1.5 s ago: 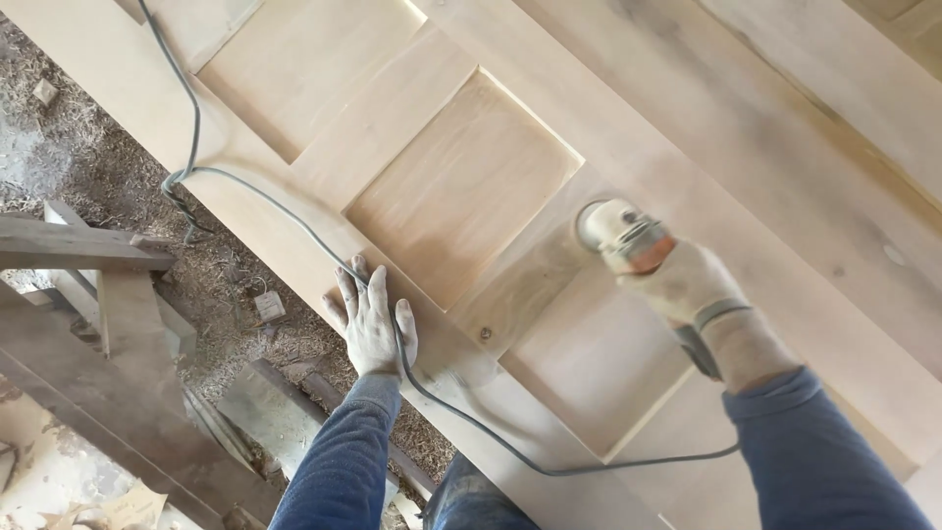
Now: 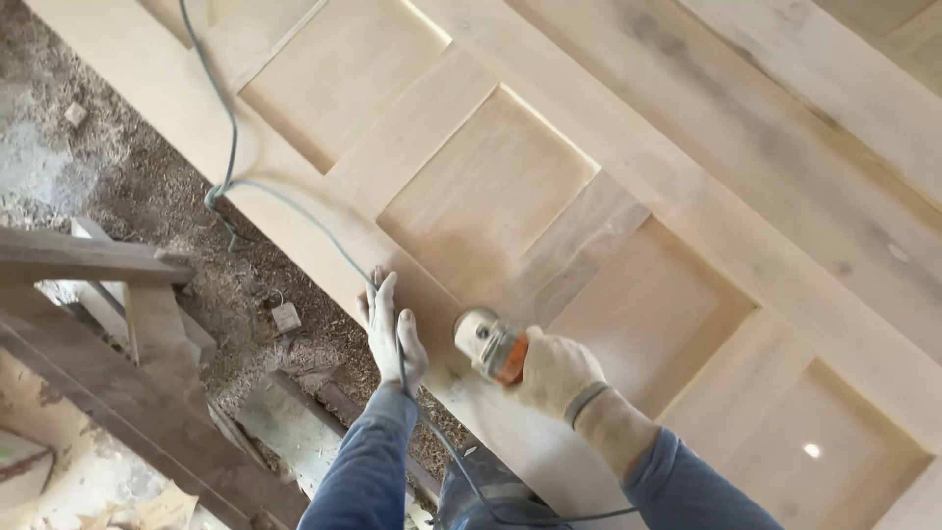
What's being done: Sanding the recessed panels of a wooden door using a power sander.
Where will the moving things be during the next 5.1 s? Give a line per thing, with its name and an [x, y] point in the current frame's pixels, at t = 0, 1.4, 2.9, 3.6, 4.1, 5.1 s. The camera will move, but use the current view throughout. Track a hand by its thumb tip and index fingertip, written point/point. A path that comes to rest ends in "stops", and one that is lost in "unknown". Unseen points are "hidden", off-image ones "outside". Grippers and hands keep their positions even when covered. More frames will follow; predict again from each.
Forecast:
orange and grey corded power sander: [500, 352] [540, 281] [718, 227] [731, 404] [600, 420] [548, 303]
left hand: [405, 306]/[392, 271] [453, 351]/[434, 307] [476, 340]/[440, 306] [439, 349]/[402, 323] [410, 349]/[379, 321] [408, 352]/[375, 326]
right hand: [502, 378]/[532, 349] [532, 313]/[558, 293] [688, 252]/[733, 256] [705, 432]/[735, 413] [590, 451]/[598, 405] [549, 336]/[573, 299]

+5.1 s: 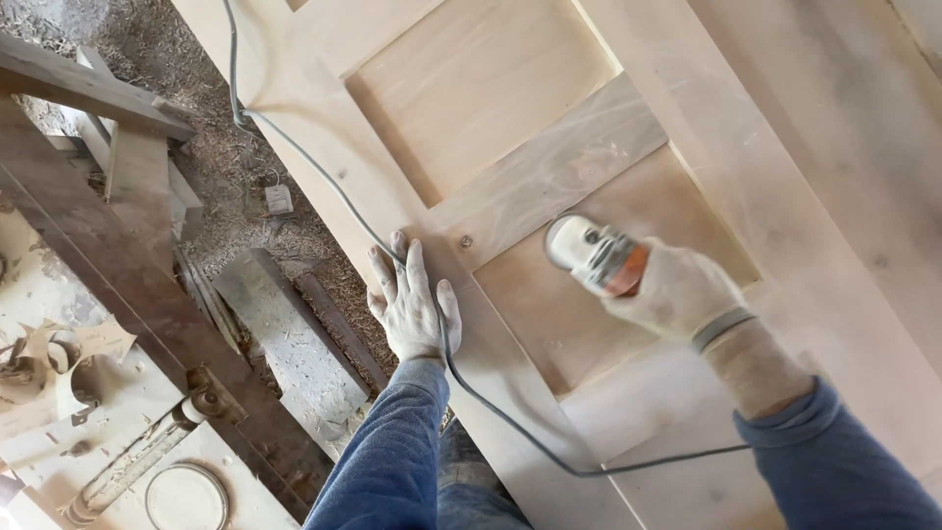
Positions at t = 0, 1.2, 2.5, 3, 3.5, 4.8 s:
orange and grey corded power sander: [609, 264] [550, 323] [666, 260] [721, 311] [591, 351] [592, 395]
right hand: [603, 298]/[637, 266] [542, 354]/[579, 330] [637, 291]/[669, 275] [682, 335]/[715, 332] [585, 383]/[616, 359] [584, 422]/[612, 398]

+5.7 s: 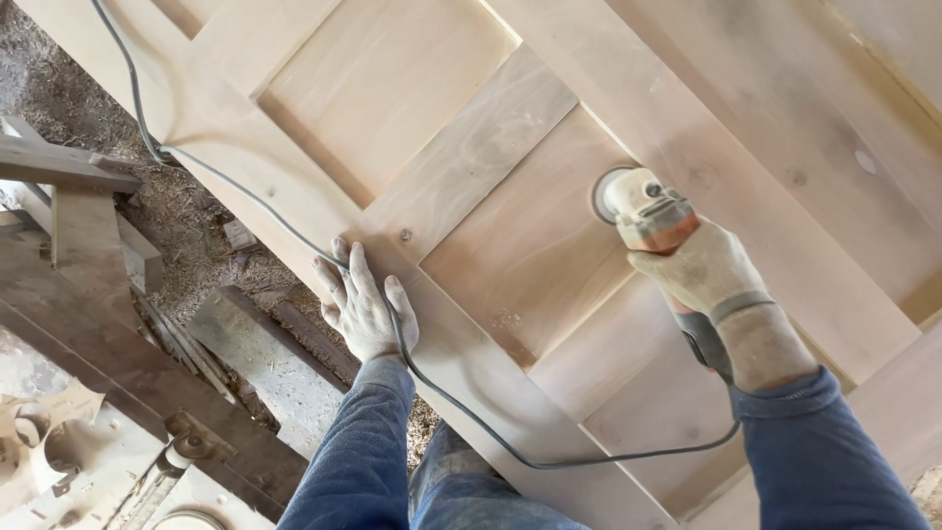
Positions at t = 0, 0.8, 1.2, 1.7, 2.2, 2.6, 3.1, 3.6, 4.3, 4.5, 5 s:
orange and grey corded power sander: [664, 227] [663, 278] [625, 265] [645, 276] [651, 278] [566, 335] [624, 290] [567, 264] [648, 262] [646, 222] [492, 302]
right hand: [632, 254]/[664, 238] [635, 303]/[650, 269] [602, 297]/[624, 266] [610, 306]/[636, 274] [621, 305]/[651, 301] [552, 360]/[578, 335] [600, 326]/[622, 299] [547, 299]/[578, 285] [613, 292]/[639, 276] [613, 254]/[649, 252] [489, 333]/[527, 301]

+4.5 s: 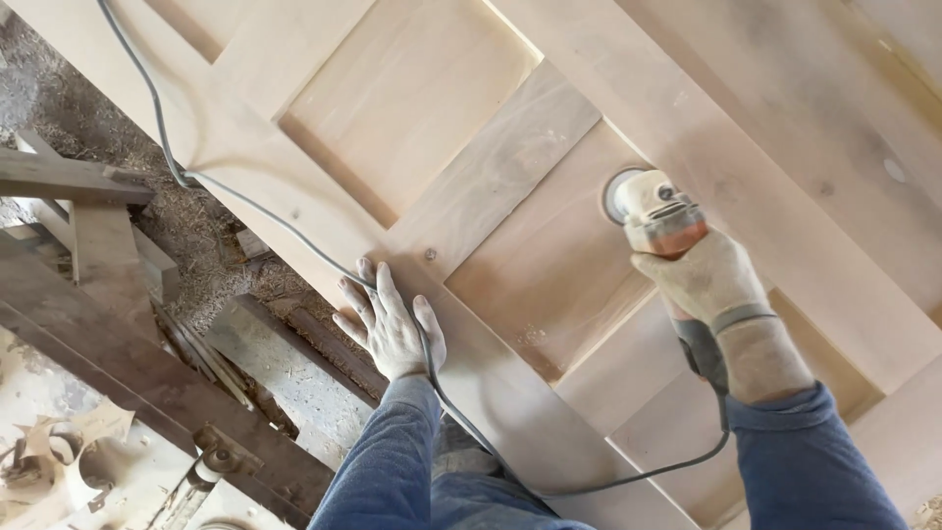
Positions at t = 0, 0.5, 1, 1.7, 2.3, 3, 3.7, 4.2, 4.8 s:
orange and grey corded power sander: [670, 228] [518, 313] [588, 239] [681, 233] [547, 324] [594, 308] [580, 381] [634, 232] [658, 215]
left hand: [417, 293]/[378, 264] [421, 293]/[378, 263] [421, 291]/[381, 261] [423, 290]/[382, 260] [431, 295]/[395, 261] [454, 303]/[429, 254] [468, 325]/[445, 279] [432, 299]/[398, 269] [435, 299]/[395, 268]
right hand: [637, 262]/[673, 258] [516, 345]/[552, 311] [588, 281]/[615, 244] [652, 267]/[681, 244] [554, 352]/[578, 330] [581, 327]/[602, 314] [587, 408]/[603, 369] [620, 272]/[651, 250] [636, 247]/[661, 236]

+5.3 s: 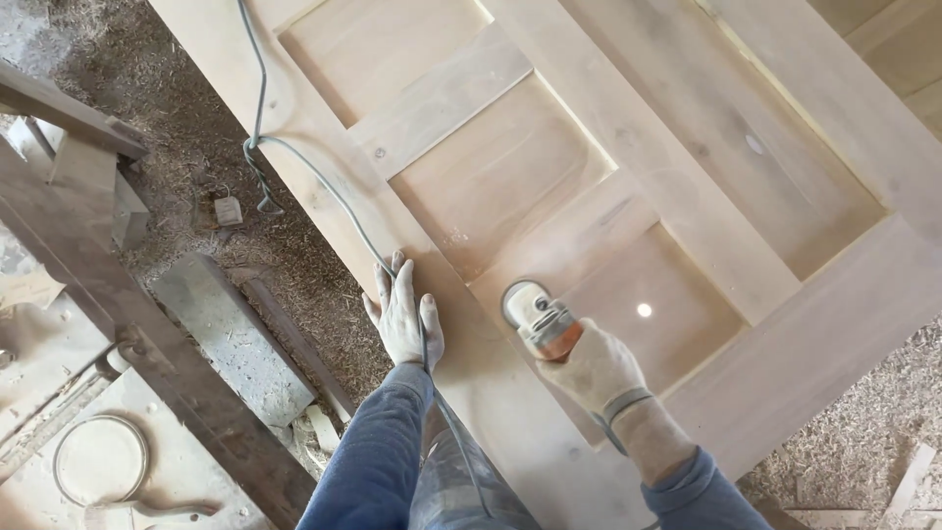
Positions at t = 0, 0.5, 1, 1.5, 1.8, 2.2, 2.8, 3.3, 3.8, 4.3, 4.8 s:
orange and grey corded power sander: [551, 330] [550, 337] [649, 274] [725, 213] [660, 257] [578, 320] [523, 341] [632, 267] [727, 189] [635, 221] [576, 253]
left hand: [428, 292]/[407, 260] [428, 291]/[408, 259] [435, 289]/[412, 258] [436, 288]/[414, 257] [439, 290]/[417, 256] [434, 291]/[413, 255] [429, 297]/[423, 260] [505, 316]/[479, 276] [502, 312]/[477, 273] [499, 311]/[467, 272] [483, 306]/[452, 264]
right hand: [542, 357]/[570, 341] [550, 372]/[572, 342] [628, 303]/[653, 285] [691, 236]/[723, 241] [635, 285]/[671, 277] [560, 341]/[591, 323] [525, 376]/[546, 342] [615, 295]/[645, 282] [690, 212]/[726, 221] [614, 248]/[639, 241] [562, 282]/[588, 266]

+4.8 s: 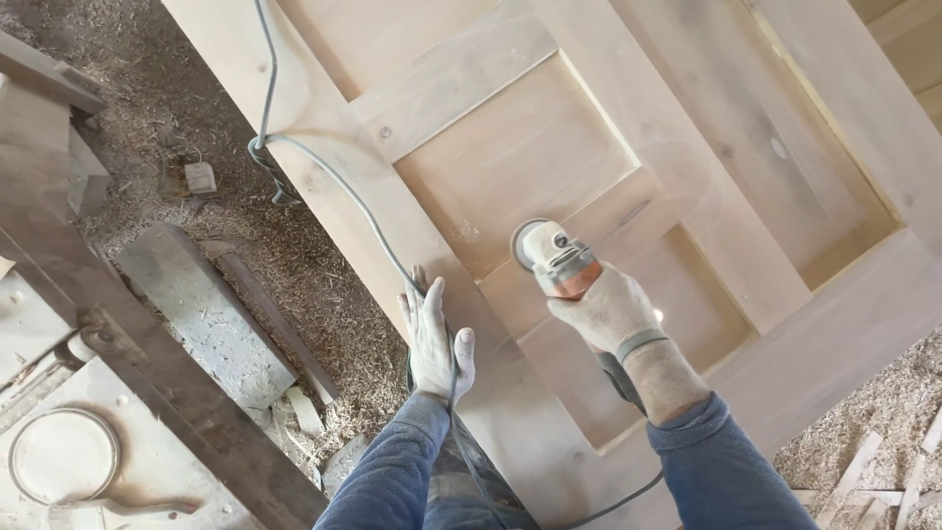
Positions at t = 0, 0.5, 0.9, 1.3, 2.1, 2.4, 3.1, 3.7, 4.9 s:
orange and grey corded power sander: [567, 269] [516, 329] [599, 290] [714, 249] [627, 284] [587, 300] [485, 380] [596, 375] [654, 286]
left hand: [468, 327]/[435, 277] [436, 329]/[409, 279] [542, 351]/[516, 307] [557, 362]/[538, 314] [535, 348]/[517, 299] [496, 347]/[480, 297] [409, 334]/[402, 285] [464, 319]/[445, 280] [465, 319]/[443, 282]
right hand: [551, 302]/[577, 283] [519, 358]/[548, 334] [595, 325]/[623, 304] [693, 281]/[711, 282] [614, 314]/[638, 302] [575, 333]/[606, 318] [497, 417]/[521, 387] [586, 402]/[607, 379] [637, 314]/[667, 298]

